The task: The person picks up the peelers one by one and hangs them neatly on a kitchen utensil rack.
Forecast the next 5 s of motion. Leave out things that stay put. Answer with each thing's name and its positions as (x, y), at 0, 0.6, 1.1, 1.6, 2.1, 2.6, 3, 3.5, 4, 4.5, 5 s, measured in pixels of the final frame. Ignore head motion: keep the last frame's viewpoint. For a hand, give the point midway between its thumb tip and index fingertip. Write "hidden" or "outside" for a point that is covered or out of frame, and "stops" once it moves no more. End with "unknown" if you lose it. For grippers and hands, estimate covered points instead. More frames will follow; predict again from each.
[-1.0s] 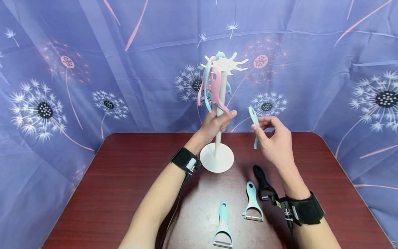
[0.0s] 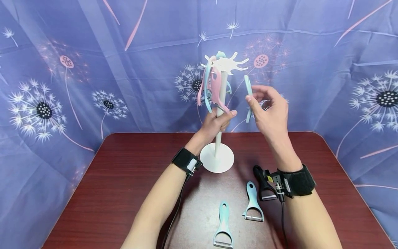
mint green peeler: (250, 96) (247, 80) (242, 76) (236, 77) (234, 78) stops
right hand: (251, 92) (248, 75) (245, 70) (240, 71) (239, 78) (243, 81) (250, 99) (256, 129) (262, 149) (262, 163) (263, 173)

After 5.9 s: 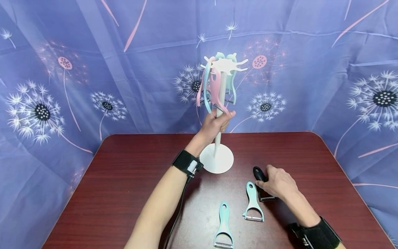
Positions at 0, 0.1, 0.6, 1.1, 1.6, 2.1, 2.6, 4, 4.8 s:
black peeler: (262, 182) (262, 182) (262, 182) (262, 182) (262, 182) (264, 179) (264, 173) (263, 153) (259, 140)
right hand: (265, 181) (265, 181) (264, 180) (264, 180) (265, 178) (267, 177) (266, 170) (264, 150) (261, 138)

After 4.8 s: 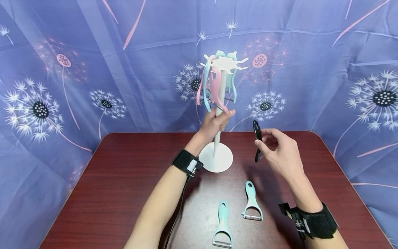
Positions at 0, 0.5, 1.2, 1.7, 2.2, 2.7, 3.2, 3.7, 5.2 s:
black peeler: (259, 140) (256, 132) (258, 121) (258, 112) (258, 104) (257, 95) (255, 83) (248, 81) (239, 81)
right hand: (260, 137) (258, 128) (260, 116) (259, 108) (260, 100) (260, 91) (257, 79) (250, 76) (249, 82)

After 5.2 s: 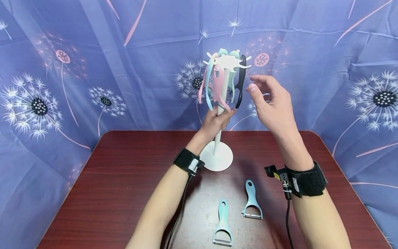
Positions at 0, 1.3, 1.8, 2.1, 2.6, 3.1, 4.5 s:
right hand: (252, 81) (260, 141) (254, 161) (253, 176) (253, 194) stops

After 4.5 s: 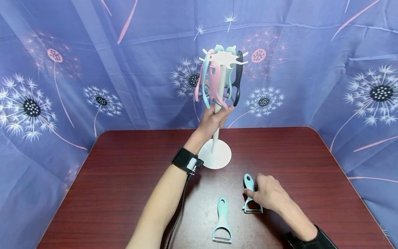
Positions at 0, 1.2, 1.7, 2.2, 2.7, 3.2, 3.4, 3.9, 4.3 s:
light blue peeler: (251, 193) (250, 172) (251, 161) (250, 155) (251, 143) (257, 122) (259, 115) (262, 100) (259, 90)
right hand: (253, 191) (251, 169) (251, 159) (250, 154) (251, 139) (259, 117) (261, 110) (267, 95) (263, 86)

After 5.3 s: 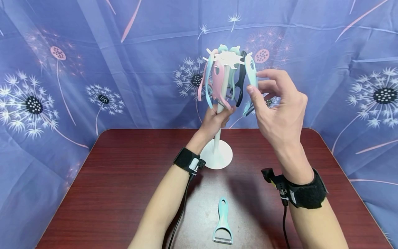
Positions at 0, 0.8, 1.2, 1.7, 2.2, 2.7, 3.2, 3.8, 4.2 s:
right hand: (256, 79) (251, 81) (251, 85) (255, 92) (259, 114) (250, 135) (240, 162) (228, 192) (223, 202)

